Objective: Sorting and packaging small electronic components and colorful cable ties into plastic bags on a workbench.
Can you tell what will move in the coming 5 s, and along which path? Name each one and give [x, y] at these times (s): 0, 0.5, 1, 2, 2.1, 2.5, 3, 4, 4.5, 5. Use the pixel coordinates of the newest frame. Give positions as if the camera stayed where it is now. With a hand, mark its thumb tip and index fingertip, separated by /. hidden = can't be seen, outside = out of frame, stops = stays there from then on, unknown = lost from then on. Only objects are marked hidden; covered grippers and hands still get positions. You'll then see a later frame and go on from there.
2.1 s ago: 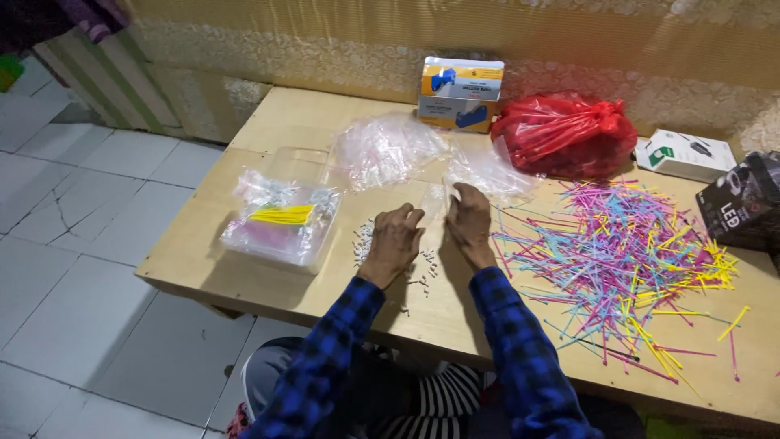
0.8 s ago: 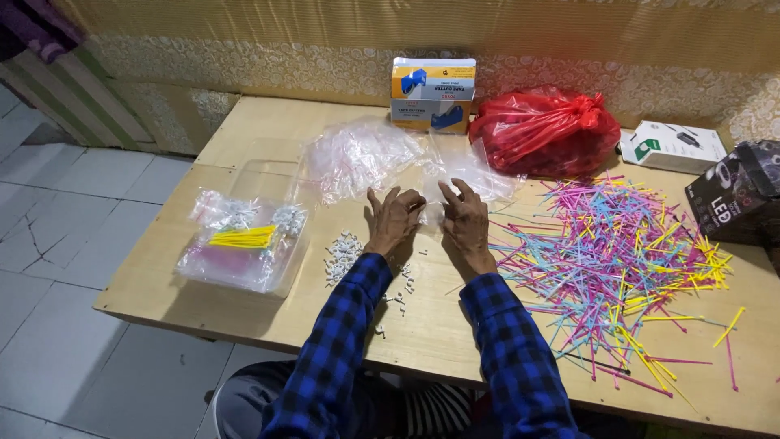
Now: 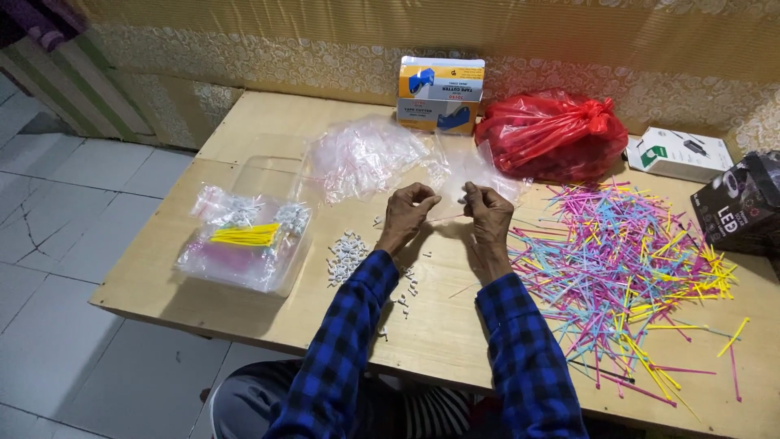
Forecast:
clear plastic zip bag: [450, 188] [449, 191] [436, 193] [434, 202] [432, 202] [434, 224] [444, 243] [488, 261] [504, 266] [507, 261]
left hand: [442, 198]/[437, 197] [436, 195]/[431, 193] [421, 187]/[424, 188] [415, 194]/[405, 193] [412, 194]/[397, 192] [443, 225]/[422, 209] [447, 254]/[443, 246] [463, 261]/[475, 266] [488, 289]/[485, 280] [497, 279]/[492, 274]
right hand: [469, 182]/[464, 190] [471, 184]/[464, 189] [457, 190]/[454, 189] [449, 190]/[451, 192] [447, 189]/[449, 192] [440, 204]/[444, 208] [437, 233]/[440, 234] [503, 268]/[498, 269] [533, 281]/[519, 263] [568, 280]/[563, 264]

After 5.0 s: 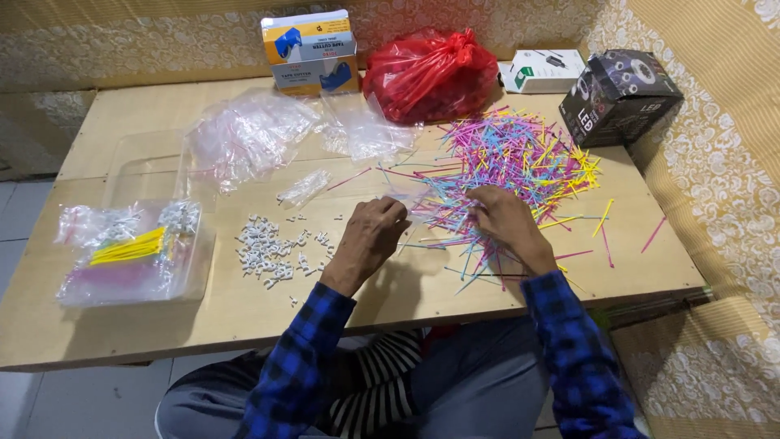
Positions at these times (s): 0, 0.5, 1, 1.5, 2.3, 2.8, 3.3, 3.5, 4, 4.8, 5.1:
clear plastic zip bag: [412, 206] [402, 206] [398, 212] [393, 211] [385, 211] [383, 211] stops
bunch of light blue cable ties: hidden hidden [440, 189] [442, 189] [437, 194] [434, 196] [439, 193] [441, 188] [411, 183] hidden hidden
left hand: [407, 225]/[402, 222] [390, 223]/[384, 222] [383, 225]/[378, 224] [378, 223]/[374, 223] [371, 223]/[365, 224] [368, 223]/[363, 223] stops
right hand: [473, 209]/[466, 196] [467, 201]/[462, 197] [442, 211]/[442, 201] [455, 198]/[446, 191] [443, 198]/[440, 192] [438, 201]/[433, 195] [442, 200]/[439, 192] [445, 192]/[441, 186] [423, 184]/[412, 182] [438, 196]/[432, 185] [444, 190]/[444, 185]

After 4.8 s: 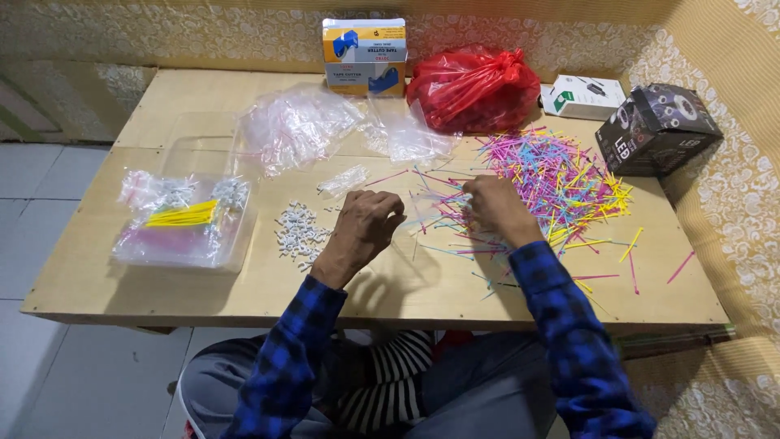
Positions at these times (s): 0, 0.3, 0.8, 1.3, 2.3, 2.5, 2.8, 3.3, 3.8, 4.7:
bunch of light blue cable ties: hidden [473, 193] [487, 180] [483, 196] [465, 204] [466, 204] [474, 204] [500, 188] [467, 191] hidden
right hand: [470, 205]/[465, 194] [476, 200]/[477, 196] [492, 181]/[489, 174] [484, 200]/[478, 195] [465, 224]/[464, 215] [466, 227]/[466, 215] [479, 208]/[475, 199] [504, 194]/[501, 180] [480, 190]/[469, 184] [442, 180]/[442, 172]

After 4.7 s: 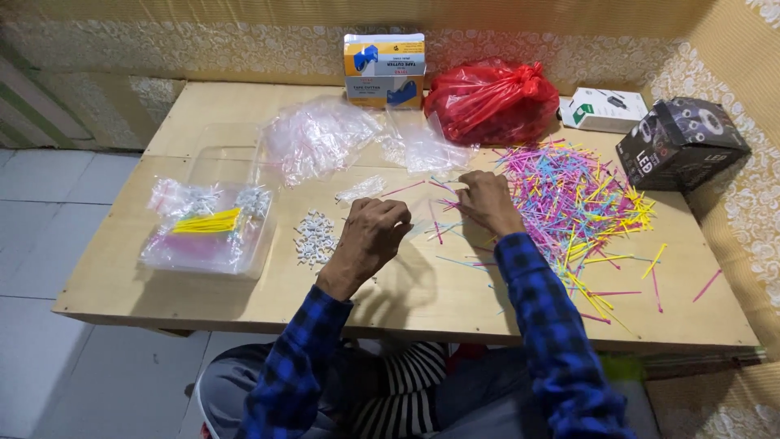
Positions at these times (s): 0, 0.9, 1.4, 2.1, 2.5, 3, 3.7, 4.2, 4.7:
bunch of light blue cable ties: [453, 187] [471, 186] [458, 197] [481, 176] [491, 182] [471, 208] [462, 200] [429, 218] hidden
right hand: [459, 192]/[458, 184] [474, 192]/[475, 187] [460, 201]/[461, 202] [479, 180]/[480, 176] [498, 178]/[502, 174] [468, 214]/[474, 201] [470, 205]/[459, 197] [439, 213]/[429, 210] [463, 221]/[457, 221]

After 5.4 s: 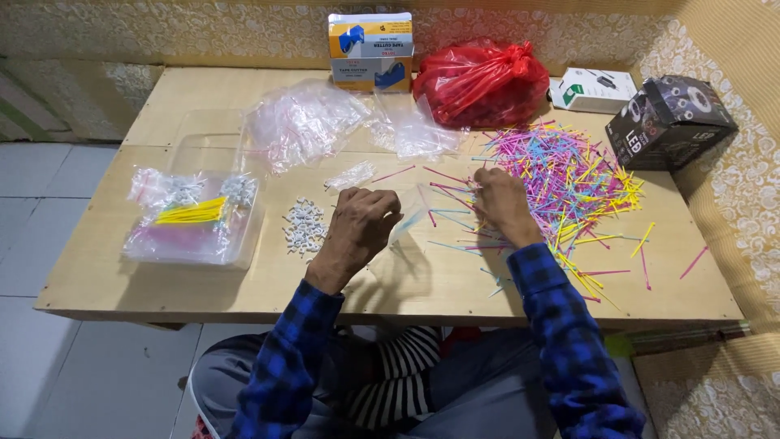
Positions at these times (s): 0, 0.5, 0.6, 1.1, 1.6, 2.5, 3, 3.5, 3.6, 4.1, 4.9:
bunch of light blue cable ties: [473, 183] [446, 203] [440, 205] [443, 202] [471, 194] [470, 184] [478, 188] [449, 208] [453, 205] [478, 185] [467, 190]
right hand: [478, 193]/[477, 184] [449, 215]/[448, 211] [446, 217]/[446, 212] [448, 205]/[450, 204] [485, 205]/[471, 197] [476, 193]/[469, 189] [479, 196]/[479, 191] [448, 207]/[460, 203] [450, 205]/[462, 201] [476, 193]/[479, 194] [471, 193]/[472, 188]

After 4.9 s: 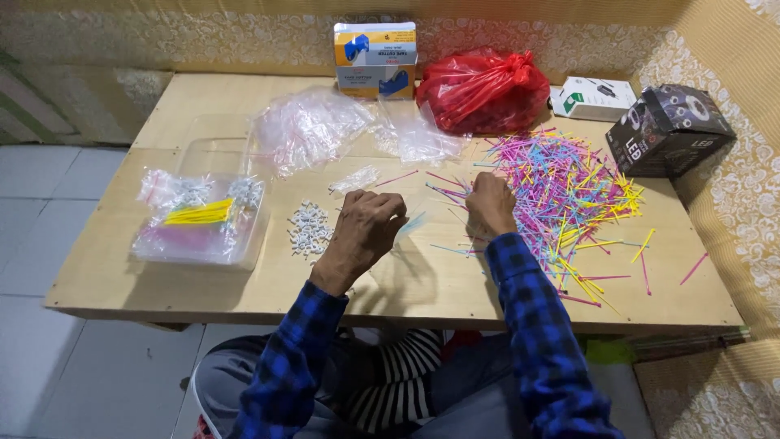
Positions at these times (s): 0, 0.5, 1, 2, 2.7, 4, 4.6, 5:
bunch of light blue cable ties: [470, 195] [492, 167] [491, 165] [482, 180] [423, 214] hidden hidden hidden
bunch of light blue cable ties: hidden hidden hidden hidden hidden [487, 206] [458, 243] [434, 254]
right hand: [475, 198]/[476, 194] [493, 167]/[497, 161] [489, 165]/[492, 160] [479, 186]/[481, 180] [433, 201]/[426, 184] [496, 199]/[482, 190] [468, 252]/[466, 255] [451, 256]/[450, 259]

